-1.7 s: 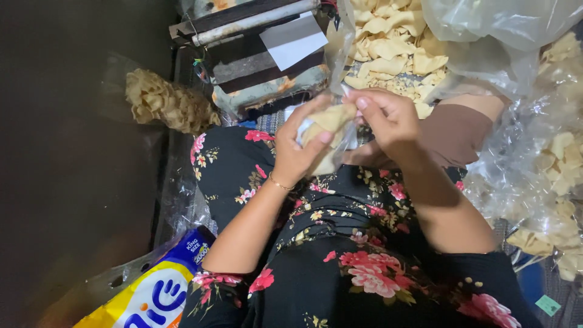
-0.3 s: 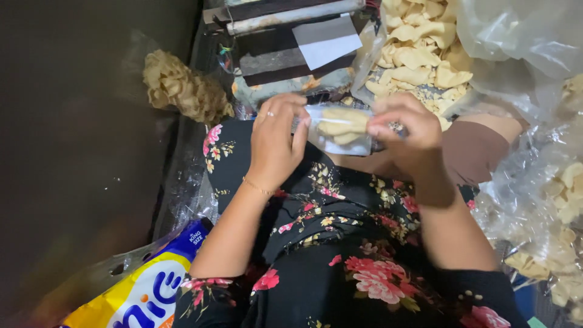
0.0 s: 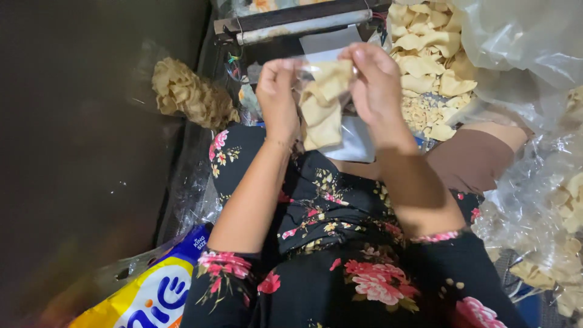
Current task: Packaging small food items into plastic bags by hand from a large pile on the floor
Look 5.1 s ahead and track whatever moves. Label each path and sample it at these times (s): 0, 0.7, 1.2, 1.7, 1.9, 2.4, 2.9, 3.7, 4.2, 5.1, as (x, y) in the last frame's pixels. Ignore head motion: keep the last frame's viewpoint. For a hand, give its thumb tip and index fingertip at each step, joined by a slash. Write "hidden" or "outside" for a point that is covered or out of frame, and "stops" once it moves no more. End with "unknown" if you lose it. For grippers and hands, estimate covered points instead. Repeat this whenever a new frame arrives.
small clear bag of crackers: (323, 102) (315, 85) (330, 119) (380, 170) (383, 193) (462, 313) hidden hidden hidden hidden
left hand: (287, 63)/(293, 68) (276, 45)/(277, 47) (310, 98)/(307, 100) (337, 156)/(333, 153) (373, 209)/(386, 174) (417, 326)/(435, 325) (362, 149)/(364, 126) (337, 141)/(331, 118) (336, 129)/(346, 112) (335, 138)/(322, 108)
right hand: (356, 52)/(353, 51) (343, 31)/(343, 31) (348, 86)/(356, 66) (462, 155)/(434, 156) (378, 231)/(391, 175) (435, 231)/(468, 176) (467, 120)/(476, 110) (418, 91)/(427, 61) (398, 77)/(407, 44) (411, 80)/(430, 65)

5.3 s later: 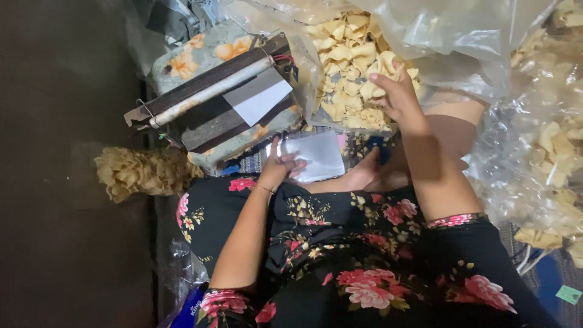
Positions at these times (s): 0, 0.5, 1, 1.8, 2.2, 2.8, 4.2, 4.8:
small clear bag of crackers: (310, 156) (342, 148) (378, 130) (386, 135) (384, 139) (375, 147) (383, 149) (326, 180)
handful of pale yellow crackers: (383, 73) (412, 97) (415, 107) (401, 113) (401, 120) (403, 124) (429, 142) hidden
left hand: (296, 164)/(278, 138) (342, 148)/(342, 119) (357, 131)/(376, 119) (387, 134)/(385, 130) (366, 138)/(373, 140) (365, 131)/(372, 117) (369, 155)/(387, 122) (309, 193)/(318, 165)
right hand: (371, 76)/(387, 63) (410, 107)/(398, 77) (406, 116)/(410, 88) (396, 116)/(411, 101) (408, 125)/(418, 124) (393, 139)/(403, 135) (410, 154)/(413, 122) (368, 124)/(368, 102)

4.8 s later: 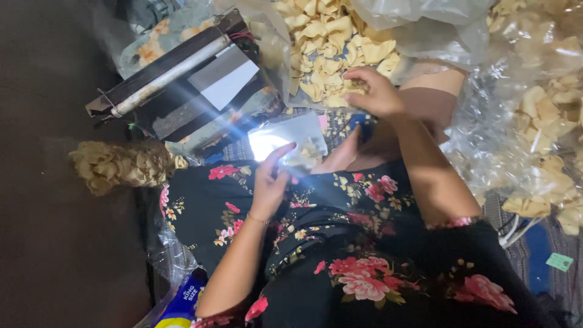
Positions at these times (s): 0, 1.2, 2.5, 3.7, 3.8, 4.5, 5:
small clear bag of crackers: (302, 158) (314, 129) (343, 68) (317, 183) (318, 199) (300, 214) (280, 212)
handful of pale yellow crackers: hidden (328, 42) (350, 45) (350, 143) (349, 163) hidden hidden
left hand: (286, 172)/(293, 143) (300, 140)/(306, 114) (334, 69)/(331, 34) (323, 182)/(328, 147) (327, 193)/(333, 161) (306, 205)/(310, 187) (277, 204)/(277, 181)
right hand: (344, 100)/(343, 77) (320, 57)/(321, 34) (364, 27)/(336, 13) (360, 152)/(351, 141) (356, 171)/(348, 160) (314, 189)/(301, 180) (321, 119)/(316, 119)

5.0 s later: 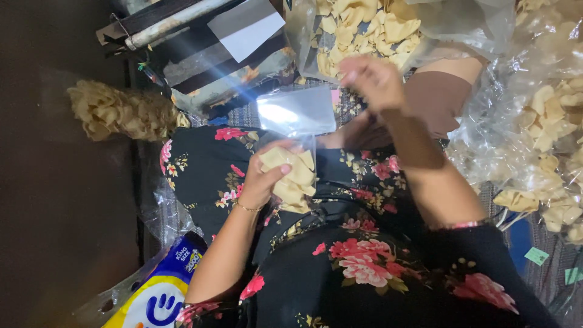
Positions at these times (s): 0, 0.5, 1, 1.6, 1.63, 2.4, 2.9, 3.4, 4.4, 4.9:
small clear bag of crackers: (291, 176) (288, 181) (289, 130) (318, 155) (318, 156) (340, 117) (328, 125) (324, 158) (288, 138) (292, 125)
pale yellow cracker: hidden hidden (331, 33) (319, 123) (319, 124) hidden hidden hidden hidden hidden
small pale yellow cracker: hidden hidden hidden hidden hidden hidden hidden hidden (325, 52) (301, 101)
left hand: (290, 167)/(290, 145) (280, 169)/(287, 153) (288, 121)/(285, 90) (307, 118)/(314, 98) (306, 119)/(314, 97) (330, 162)/(333, 147) (327, 158)/(323, 132) (325, 172)/(323, 144) (298, 151)/(282, 119) (297, 134)/(288, 103)
right hand: (346, 82)/(340, 82) (357, 77)/(345, 69) (334, 42)/(328, 5) (318, 111)/(319, 112) (319, 110)/(318, 112) (330, 71)/(339, 74) (321, 93)/(326, 96) (321, 129)/(316, 122) (324, 63)/(323, 47) (318, 109)/(307, 100)

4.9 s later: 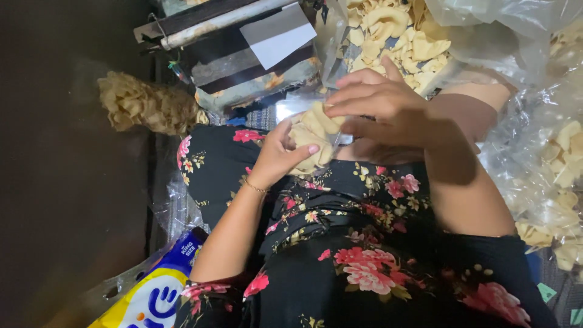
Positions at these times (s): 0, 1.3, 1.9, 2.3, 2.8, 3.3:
small clear bag of crackers: (313, 138) (301, 150) (292, 157) (276, 113) (263, 79) (261, 77)
left hand: (316, 147)/(310, 115) (263, 129)/(267, 131) (263, 146)/(265, 135) (236, 104)/(237, 110) (214, 43)/(218, 43) (212, 42)/(216, 43)
right hand: (343, 127)/(331, 116) (342, 114)/(346, 121) (324, 148)/(321, 146) (304, 86)/(304, 83) (281, 18)/(281, 17) (280, 16)/(280, 15)

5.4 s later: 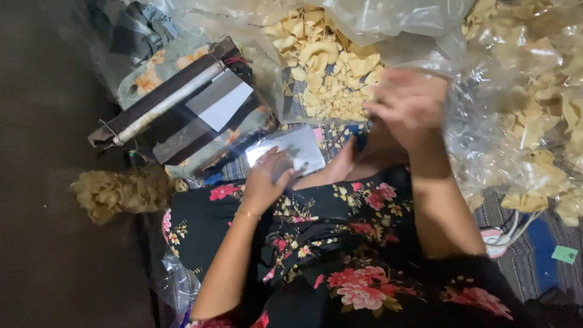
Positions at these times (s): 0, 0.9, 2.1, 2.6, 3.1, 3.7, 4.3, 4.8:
large translucent plastic sack: (401, 24) hidden (405, 13) (410, 17) (411, 14) (416, 14) stops
handful of pale yellow crackers: hidden hidden hidden hidden hidden hidden (332, 59) (330, 42)
left hand: (290, 171)/(285, 153) (275, 158)/(267, 146) (270, 158)/(257, 144) (272, 153)/(257, 146) (263, 153)/(265, 140) (264, 157)/(257, 141) (259, 152)/(265, 139) (272, 158)/(278, 151)

